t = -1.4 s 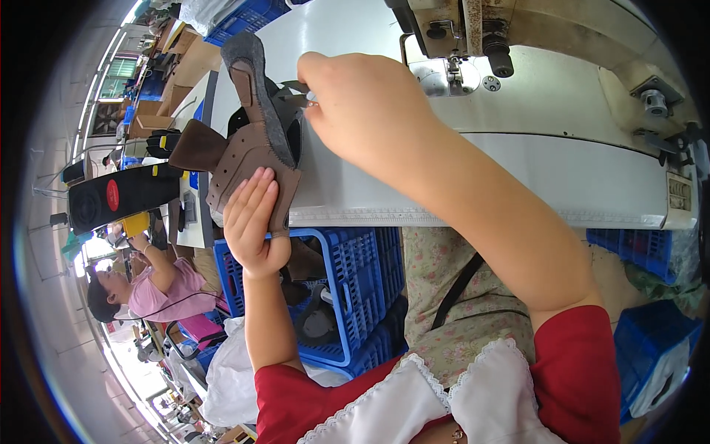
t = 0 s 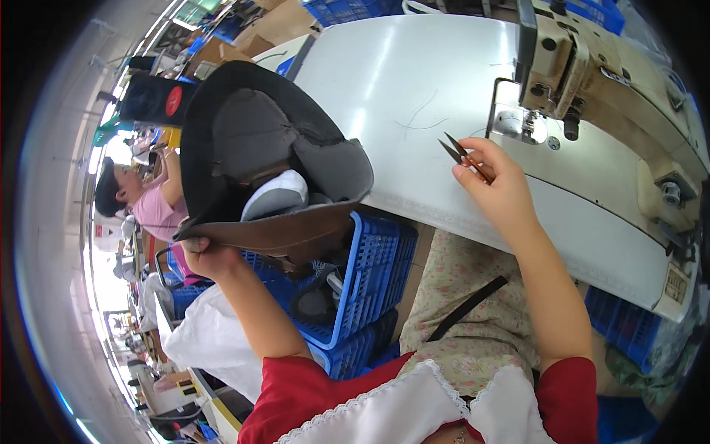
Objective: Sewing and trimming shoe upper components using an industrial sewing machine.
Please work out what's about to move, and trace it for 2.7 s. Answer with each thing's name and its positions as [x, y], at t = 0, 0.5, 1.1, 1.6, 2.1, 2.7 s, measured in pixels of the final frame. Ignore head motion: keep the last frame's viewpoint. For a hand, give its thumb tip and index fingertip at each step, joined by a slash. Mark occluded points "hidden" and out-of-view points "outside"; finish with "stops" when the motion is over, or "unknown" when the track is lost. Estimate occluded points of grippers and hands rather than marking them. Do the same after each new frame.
brown leather shoe upper: [272, 172] [301, 260] [305, 298] [305, 298] [305, 298] hidden
small thread snips: [465, 159] [490, 156] [449, 189] [418, 213] [415, 235] [433, 283]
brown leather shoe upper: hidden hidden [417, 415] [423, 405] [424, 404] [337, 393]
left hand: [199, 248]/[189, 230] [304, 267]/[302, 248] [417, 423]/[418, 420] [405, 412]/[398, 424] [405, 413]/[408, 415] [277, 435]/[275, 419]
right hand: [456, 170]/[461, 146] [477, 165]/[480, 147] [426, 95]/[420, 87] [419, 223]/[412, 212] [417, 242]/[408, 232] [440, 294]/[423, 274]

